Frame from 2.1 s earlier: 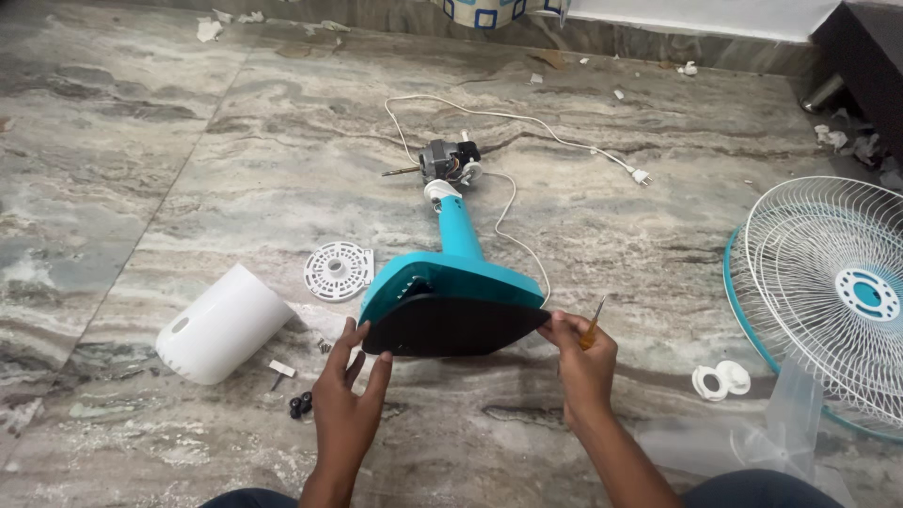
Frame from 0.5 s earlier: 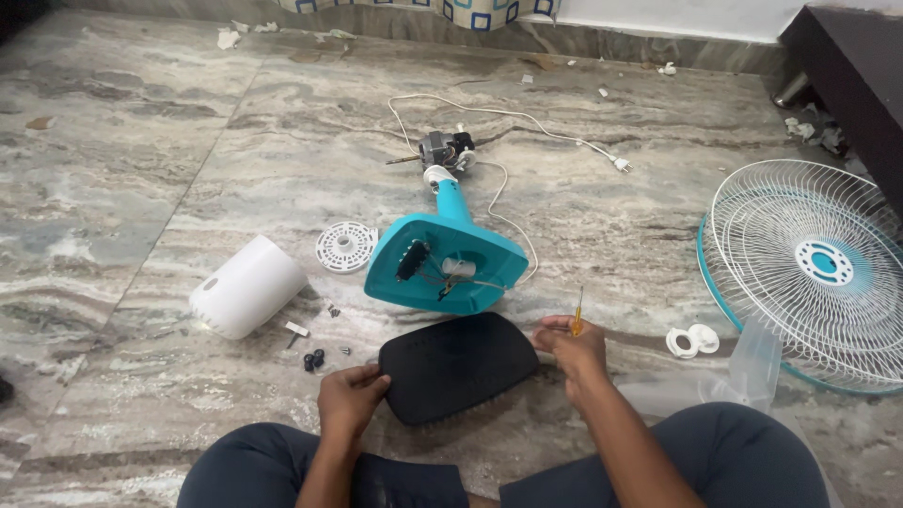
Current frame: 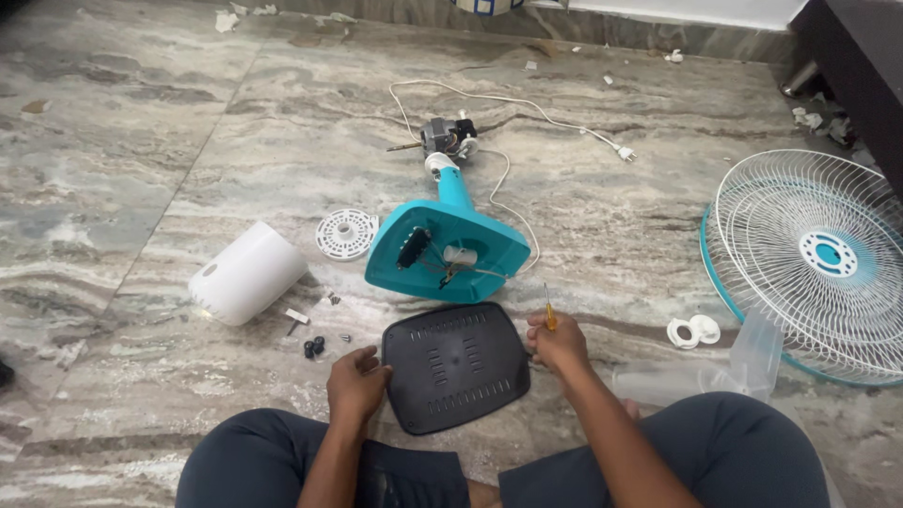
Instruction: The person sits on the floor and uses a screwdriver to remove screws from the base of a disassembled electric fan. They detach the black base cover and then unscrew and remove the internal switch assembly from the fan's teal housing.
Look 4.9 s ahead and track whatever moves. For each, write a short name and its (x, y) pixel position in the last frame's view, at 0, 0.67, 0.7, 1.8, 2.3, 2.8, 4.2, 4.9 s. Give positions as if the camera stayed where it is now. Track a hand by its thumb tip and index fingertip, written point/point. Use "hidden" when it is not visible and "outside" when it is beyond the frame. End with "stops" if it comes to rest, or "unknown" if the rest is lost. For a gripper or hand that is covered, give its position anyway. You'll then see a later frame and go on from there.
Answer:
black base cover: (456, 367) (457, 368) (456, 367) (218, 356) (132, 391) (164, 379) (162, 366) (162, 366)
yellow-handled screwdriver: (550, 316) (532, 324) (531, 324) (347, 308) (247, 339) (286, 326) (498, 285) (483, 253)
left hand: (388, 370)/(371, 349) (391, 372)/(373, 347) (391, 371)/(372, 348) (102, 368)/(103, 357) (52, 459)/(32, 448) (98, 434)/(49, 440) (426, 280)/(428, 283) (453, 239)/(443, 236)
right hand: (540, 331)/(529, 323) (527, 335)/(525, 341) (527, 336)/(524, 344) (305, 318)/(307, 319) (222, 344)/(221, 347) (268, 335)/(269, 347) (496, 296)/(497, 293) (482, 264)/(485, 265)

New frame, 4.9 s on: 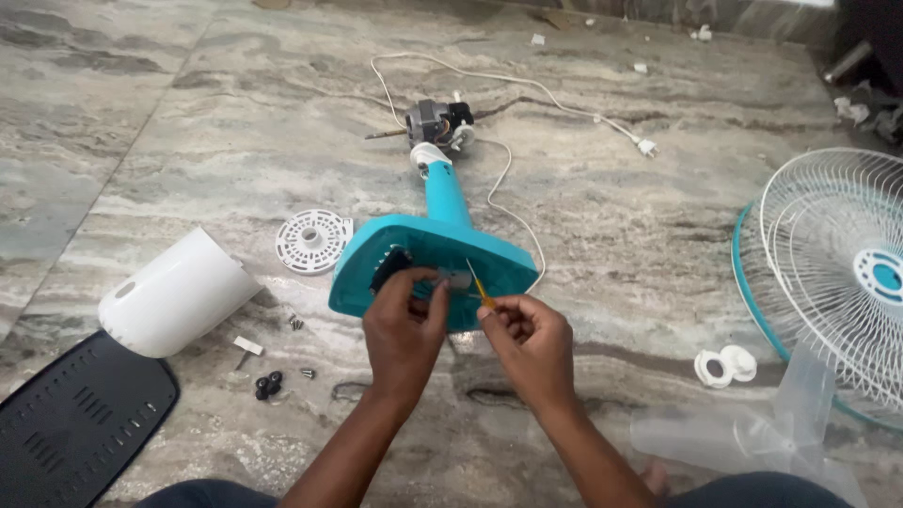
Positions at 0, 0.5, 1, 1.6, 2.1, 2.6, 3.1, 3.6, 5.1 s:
yellow-handled screwdriver: (484, 296) (480, 309) (476, 301) (482, 310) (484, 313) (485, 314) (483, 315) (482, 317) (503, 308)
left hand: (446, 283)/(434, 278) (449, 291)/(439, 271) (452, 293)/(456, 276) stops
right hand: (483, 312)/(486, 311) (476, 327)/(487, 324) (476, 321)/(481, 319) (481, 328)/(484, 326) (487, 329)/(486, 334) (487, 329)/(486, 333) (481, 329)/(484, 331) (477, 332)/(484, 337) (483, 317)/(504, 306)

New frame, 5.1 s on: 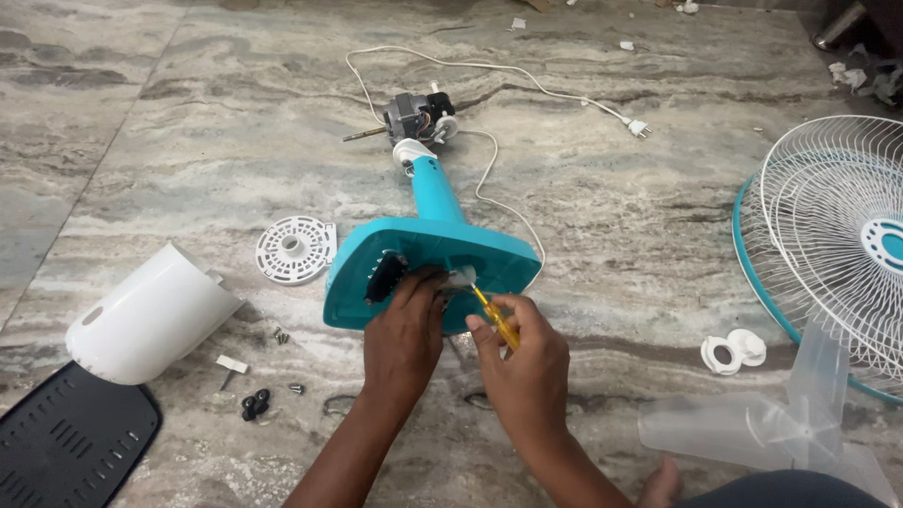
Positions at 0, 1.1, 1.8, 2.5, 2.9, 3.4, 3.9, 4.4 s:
right hand: (471, 322)/(494, 309) (482, 330)/(490, 314) (483, 329)/(491, 315) (476, 336)/(485, 316) (480, 336)/(480, 317) (494, 337)/(489, 332) (478, 330)/(490, 309) (476, 327)/(487, 299)

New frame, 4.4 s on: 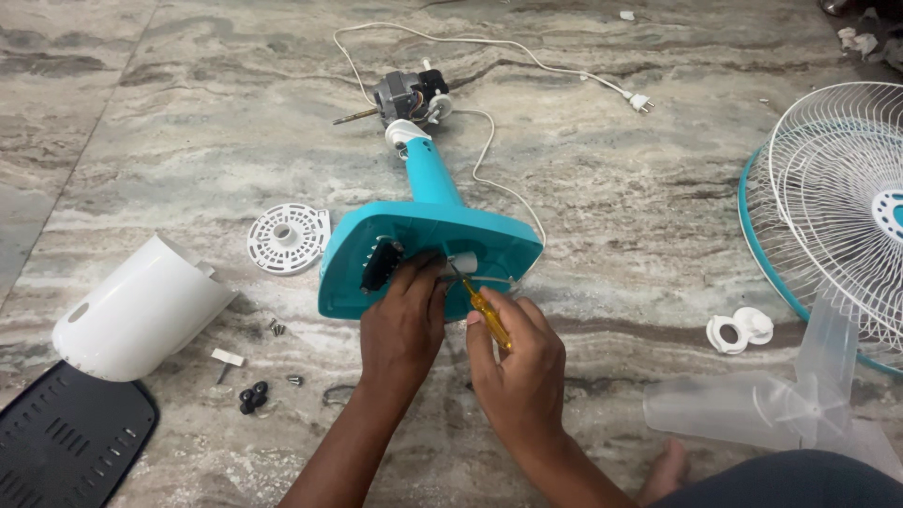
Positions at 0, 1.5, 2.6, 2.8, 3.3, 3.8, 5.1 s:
yellow-handled screwdriver: (480, 303) (478, 298) (478, 299) (474, 297) (468, 285) (484, 286) (490, 307)
left hand: (442, 283)/(441, 260) (442, 284)/(442, 261) (441, 282)/(440, 260) (440, 283)/(440, 262) (440, 282)/(438, 259) (437, 273)/(331, 207) (437, 279)/(338, 217)
right hand: (473, 314)/(483, 285) (480, 312)/(485, 288) (476, 309)/(481, 290) (474, 316)/(479, 291) (478, 319)/(477, 286) (486, 302)/(489, 270) (489, 323)/(498, 300)

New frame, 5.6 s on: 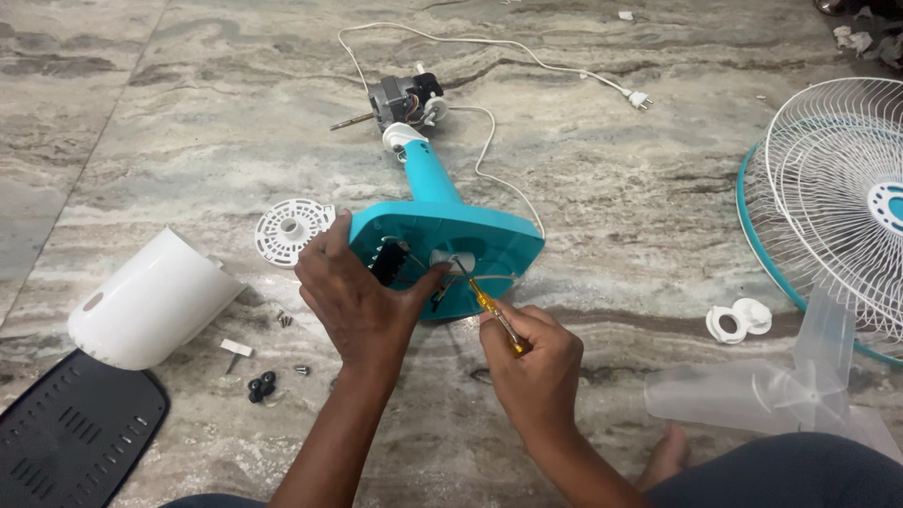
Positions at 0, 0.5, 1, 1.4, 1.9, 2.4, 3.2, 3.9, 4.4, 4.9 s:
right hand: (491, 318)/(491, 300) (490, 320)/(490, 298) (490, 312)/(492, 294) (486, 323)/(489, 299) (481, 333)/(489, 295) (482, 319)/(492, 289) (496, 317)/(488, 282) (470, 325)/(479, 297) (485, 307)/(493, 283) (503, 302)/(481, 312)

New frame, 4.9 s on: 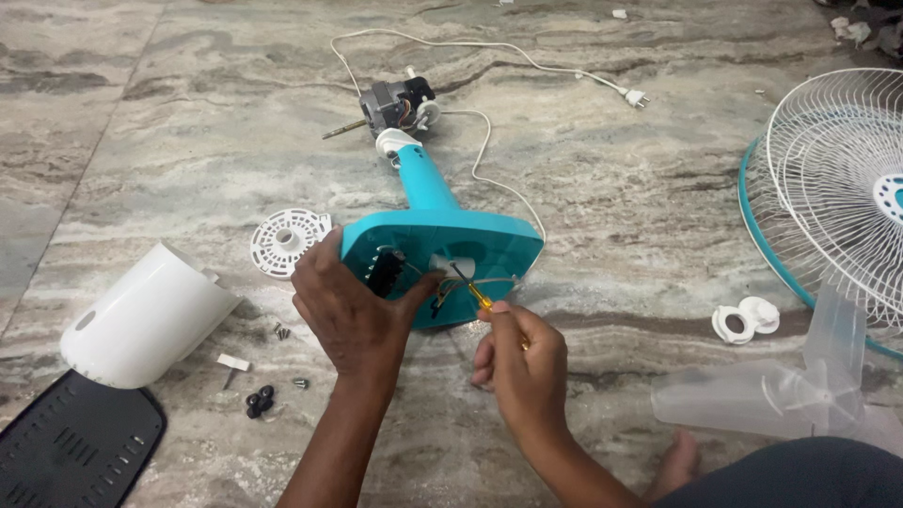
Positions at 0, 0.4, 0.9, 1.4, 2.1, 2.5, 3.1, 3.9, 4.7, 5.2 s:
right hand: (498, 308)/(476, 318) (483, 319)/(481, 311) (474, 319)/(485, 295) (485, 316)/(484, 290) (486, 316)/(487, 296) (482, 319)/(487, 299) (492, 314)/(494, 281) (484, 335)/(484, 308) (465, 324)/(483, 278) (482, 325)/(482, 295)

